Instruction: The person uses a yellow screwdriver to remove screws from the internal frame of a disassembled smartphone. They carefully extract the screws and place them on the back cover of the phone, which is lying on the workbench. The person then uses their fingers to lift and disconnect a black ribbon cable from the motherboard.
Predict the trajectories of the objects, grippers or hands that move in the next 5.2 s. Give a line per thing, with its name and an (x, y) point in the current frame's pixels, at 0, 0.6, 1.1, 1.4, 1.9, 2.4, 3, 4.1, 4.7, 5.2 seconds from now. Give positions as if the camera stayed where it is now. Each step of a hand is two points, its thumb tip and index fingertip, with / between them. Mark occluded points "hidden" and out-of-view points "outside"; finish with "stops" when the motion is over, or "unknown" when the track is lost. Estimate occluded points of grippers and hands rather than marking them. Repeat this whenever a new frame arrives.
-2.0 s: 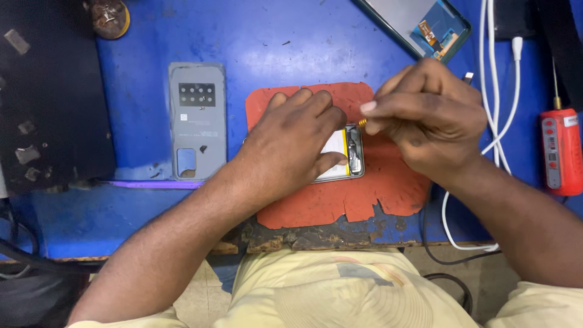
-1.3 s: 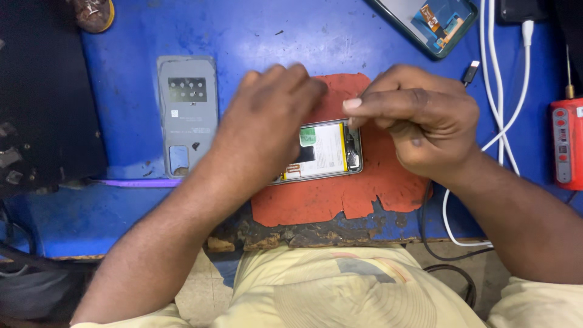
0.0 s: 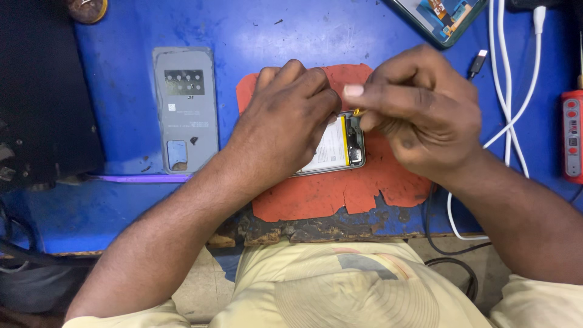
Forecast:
yellow screwdriver: (359, 112) (378, 111) (379, 107) (379, 104) (364, 114) (376, 101) (363, 104) (358, 99) (357, 102) (374, 104)
left hand: (329, 117)/(331, 112) (336, 123)/(339, 110) (205, 71)/(214, 72) (162, 75)/(153, 83) (176, 89)/(165, 86) (216, 82)/(211, 74) (187, 134)/(181, 125) (128, 172)/(119, 174) (305, 79)/(306, 77) (326, 121)/(330, 104)
right hand: (362, 107)/(354, 91) (380, 102)/(380, 78) (376, 96)/(375, 70) (372, 96)/(376, 69) (399, 106)/(373, 104) (400, 89)/(372, 80) (376, 98)/(359, 77) (369, 87)/(351, 75) (366, 88)/(345, 75) (373, 98)/(378, 71)

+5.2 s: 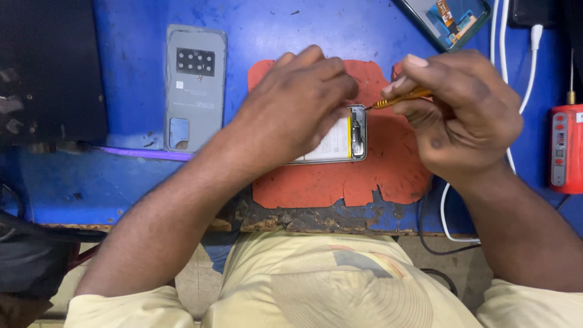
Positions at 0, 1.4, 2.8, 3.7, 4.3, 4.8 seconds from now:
yellow screwdriver: (401, 98) (385, 109) (373, 111) (371, 106) (397, 114) (389, 109)
left hand: (346, 114)/(351, 96) (196, 72)/(186, 60) (317, 109)/(325, 101) (339, 107)/(344, 95) (350, 127)/(353, 108) (190, 55)/(182, 55)
right hand: (398, 93)/(412, 65) (374, 106)/(392, 86) (396, 100)/(377, 92) (389, 102)/(375, 89) (391, 109)/(408, 83) (381, 102)/(384, 77)

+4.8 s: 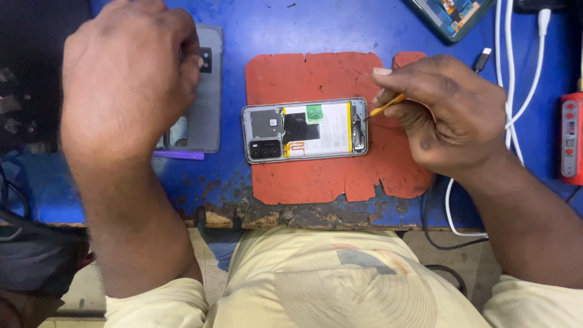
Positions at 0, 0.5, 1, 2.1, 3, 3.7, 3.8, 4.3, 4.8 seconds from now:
yellow screwdriver: (387, 105) (362, 114) (375, 113) (380, 110) (425, 89) (425, 86) (421, 85) (412, 95) (355, 133)
opened smartphone with exposed battery: (305, 130) (305, 130) (305, 130) (305, 130) (305, 130) (308, 131) (307, 129) (347, 125) (348, 122)
left hand: (188, 56)/(179, 56) (190, 61)/(176, 56) (332, 116)/(334, 100) (337, 118)/(335, 106) (208, 50)/(193, 50) (291, 165)/(290, 105) (286, 158)/(288, 106) (328, 153)/(328, 103) (292, 156)/(314, 93)
right hand: (380, 98)/(380, 72) (402, 111)/(376, 103) (402, 115)/(374, 96) (394, 101)/(373, 79) (425, 90)/(455, 68) (421, 82)/(448, 53) (421, 83)/(449, 51) (411, 93)/(435, 60) (350, 131)/(357, 108)

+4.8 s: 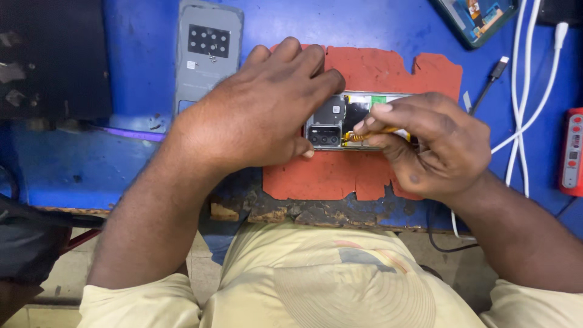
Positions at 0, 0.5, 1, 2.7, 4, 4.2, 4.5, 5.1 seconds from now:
yellow screwdriver: (375, 133) (357, 140) (345, 144) (349, 117) (364, 116) (363, 117) (369, 113) (388, 91)
opened smartphone with exposed battery: (366, 121) (367, 121) (367, 125) (379, 124) stops
left hand: (303, 152)/(331, 89) (306, 138)/(325, 88) (306, 142)/(329, 90) (333, 23)/(345, 16) (338, 99)/(340, 91) (341, 100)/(339, 92) (340, 107)/(343, 95) (234, 40)/(239, 45)
right hand: (368, 131)/(382, 108) (361, 140)/(376, 119) (377, 157)/(346, 152) (381, 106)/(345, 105) (370, 121)/(364, 101) (382, 114)/(364, 106) (382, 106)/(381, 93) (378, 86)/(395, 64)

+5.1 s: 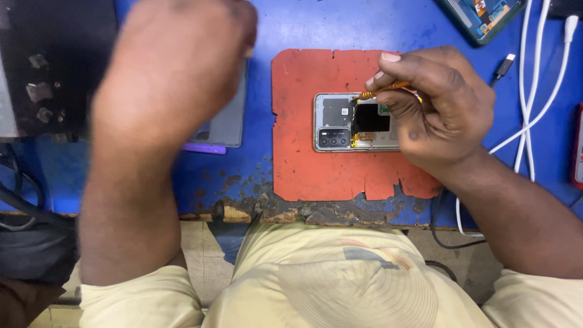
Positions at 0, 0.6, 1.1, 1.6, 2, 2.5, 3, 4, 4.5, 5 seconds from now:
yellow screwdriver: (384, 89) (360, 102) (362, 90) (369, 88) (366, 95) (393, 87) (362, 83) (341, 93) (342, 87) (336, 91)
left hand: (233, 43)/(238, 47) (223, 46)/(208, 32) (312, 85)/(305, 71) (314, 88)/(317, 87) (313, 91)/(319, 91) (336, 99)/(336, 90) (231, 43)/(227, 38) (276, 68)/(268, 49) (311, 91)/(312, 85) (314, 89)/(315, 85)
right hand: (375, 85)/(390, 62) (400, 93)/(364, 88) (386, 78)/(368, 72) (374, 79)/(363, 61) (384, 86)/(365, 67) (395, 78)/(401, 50) (358, 78)/(363, 45) (365, 89)/(326, 83) (347, 85)/(333, 64) (347, 81)/(325, 67)

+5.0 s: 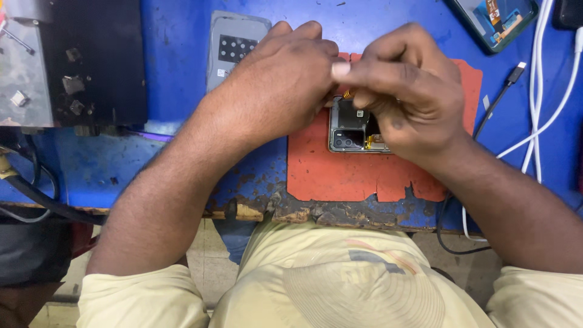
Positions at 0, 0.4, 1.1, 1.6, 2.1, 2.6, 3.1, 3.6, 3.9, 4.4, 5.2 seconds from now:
yellow screwdriver: (350, 93) (361, 90) (367, 85) (371, 91) (355, 104) (347, 104) (350, 102) (344, 99) (349, 100) (373, 93) (360, 116)
left hand: (325, 91)/(327, 87) (325, 92)/(323, 88) (322, 88)/(322, 88) (297, 67)/(296, 62) (238, 35)/(232, 30) (271, 41)/(263, 21) (327, 102)/(328, 92) (329, 100)/(331, 90) (329, 101)/(330, 91) (333, 118)/(347, 96) (243, 49)/(221, 40)
right hand: (360, 84)/(341, 69) (376, 80)/(359, 60) (366, 76)/(370, 52) (372, 82)/(374, 57) (373, 91)/(351, 81) (371, 94)/(336, 91) (363, 92)/(342, 81) (356, 91)/(339, 75) (359, 92)/(339, 78) (367, 91)/(375, 59) (372, 103)/(349, 90)

